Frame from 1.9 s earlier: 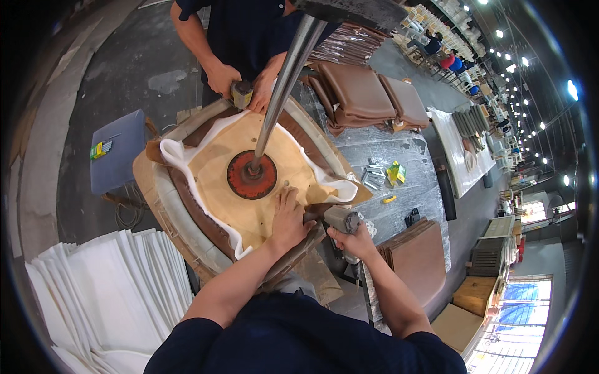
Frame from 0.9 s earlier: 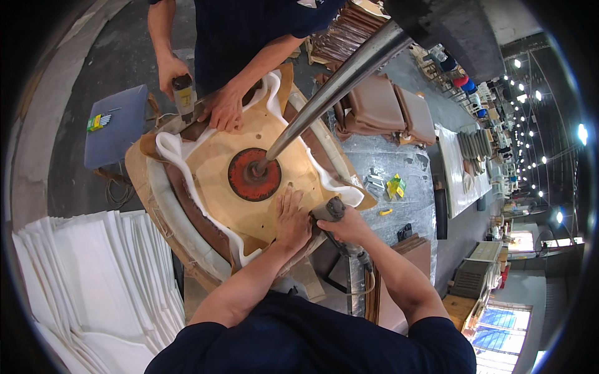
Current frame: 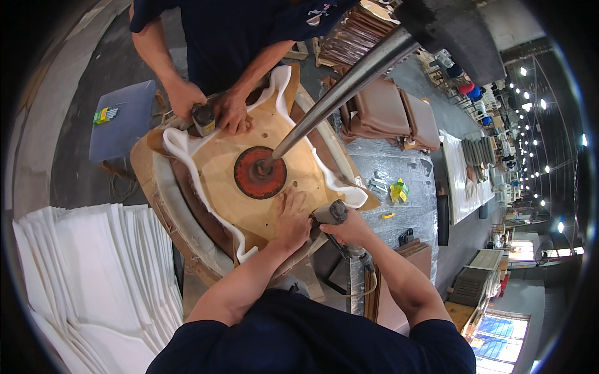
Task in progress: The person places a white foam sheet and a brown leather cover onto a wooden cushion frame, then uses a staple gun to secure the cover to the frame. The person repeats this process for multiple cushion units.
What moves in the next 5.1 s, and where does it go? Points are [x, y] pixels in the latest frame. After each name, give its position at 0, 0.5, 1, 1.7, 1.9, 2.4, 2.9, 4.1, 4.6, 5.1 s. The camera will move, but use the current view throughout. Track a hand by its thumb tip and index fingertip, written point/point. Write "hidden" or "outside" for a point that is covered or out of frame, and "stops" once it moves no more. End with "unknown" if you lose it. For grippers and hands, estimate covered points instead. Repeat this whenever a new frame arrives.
grey pneumatic staple gun: [333, 217] [331, 217] [329, 217] [326, 221] [323, 225] [322, 225] [322, 224] [311, 233] [336, 254] [358, 278]
left hand: [311, 220]/[307, 215] [308, 224]/[303, 217] [305, 226]/[299, 220] [299, 227]/[292, 218] [299, 227]/[293, 221] [293, 227]/[290, 220] [298, 234]/[289, 209] [289, 235]/[278, 203] [292, 238]/[285, 206] [293, 270]/[296, 243]
right hand: [319, 228]/[328, 218] [317, 227]/[323, 217] [315, 228]/[321, 218] [310, 232]/[316, 222] [308, 237]/[314, 226] [307, 236]/[313, 225] [306, 234]/[312, 227] [295, 245]/[304, 238] [317, 263]/[323, 247] [349, 274]/[353, 271]

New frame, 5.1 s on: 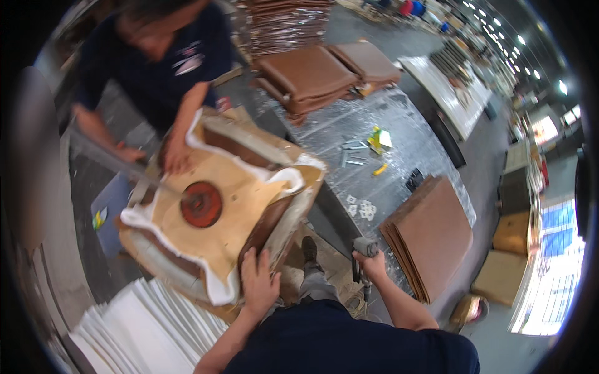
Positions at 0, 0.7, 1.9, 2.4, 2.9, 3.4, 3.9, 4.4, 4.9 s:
grey pneumatic staple gun: [363, 252] [367, 208] hidden hidden hidden hidden hidden hidden hidden
left hand: [277, 276]/[264, 250] [268, 272]/[247, 255] [279, 260]/[263, 247] [256, 258]/[246, 252] [191, 278]/[173, 290] [193, 279]/[172, 289] [193, 278]/[173, 289] [194, 279]/[175, 290] [187, 282]/[170, 290]
right hand: [351, 253]/[356, 247] [363, 197]/[366, 195] [292, 147]/[292, 133] [269, 170]/[273, 143] [266, 175]/[268, 146] [266, 176]/[268, 145] [265, 178]/[267, 144] [263, 178]/[266, 144] [262, 182]/[267, 151]

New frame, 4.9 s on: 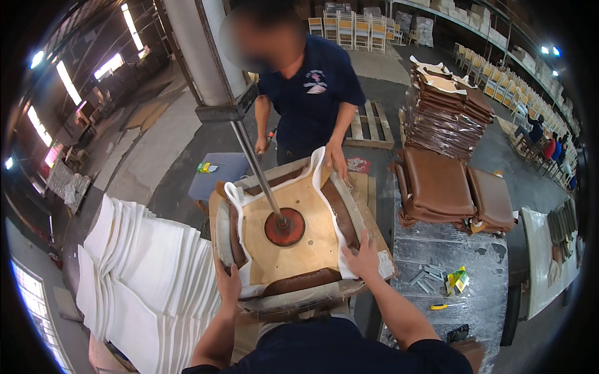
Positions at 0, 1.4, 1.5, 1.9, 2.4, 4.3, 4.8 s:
brown leather sheet with tan backing: [472, 357] [472, 357] [496, 369] [491, 357] outside outside outside
left hand: [233, 261]/[215, 254] [312, 310]/[310, 283] [311, 310]/[306, 283] [297, 310]/[301, 285] [314, 315]/[315, 291] [333, 311]/[333, 290] [293, 318]/[287, 296]
right hand: [344, 248]/[366, 228] [440, 360]/[440, 366] [444, 357]/[444, 365] [446, 358]/[446, 366] outside unknown

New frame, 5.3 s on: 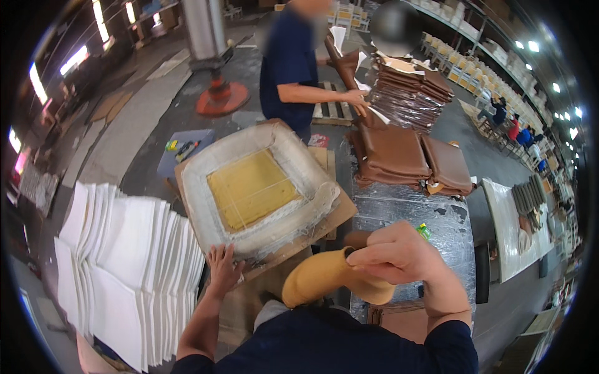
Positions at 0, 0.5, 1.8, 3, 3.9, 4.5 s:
square padded cushion mold on wooden board: [255, 190] [253, 208] stops
brown leather sheet with tan backing: [335, 277] [229, 261] [213, 199] [249, 196] [249, 192] [231, 197]
left hand: [243, 261]/[233, 242] [241, 249]/[260, 253] [145, 222]/[152, 218] [206, 249]/[209, 246] [208, 256]/[210, 254] [216, 261]/[219, 262]
right hand: [364, 271]/[355, 263] [292, 254]/[278, 245] [323, 180]/[319, 166] [333, 181]/[336, 184] [338, 181]/[339, 184] [313, 176]/[316, 168]

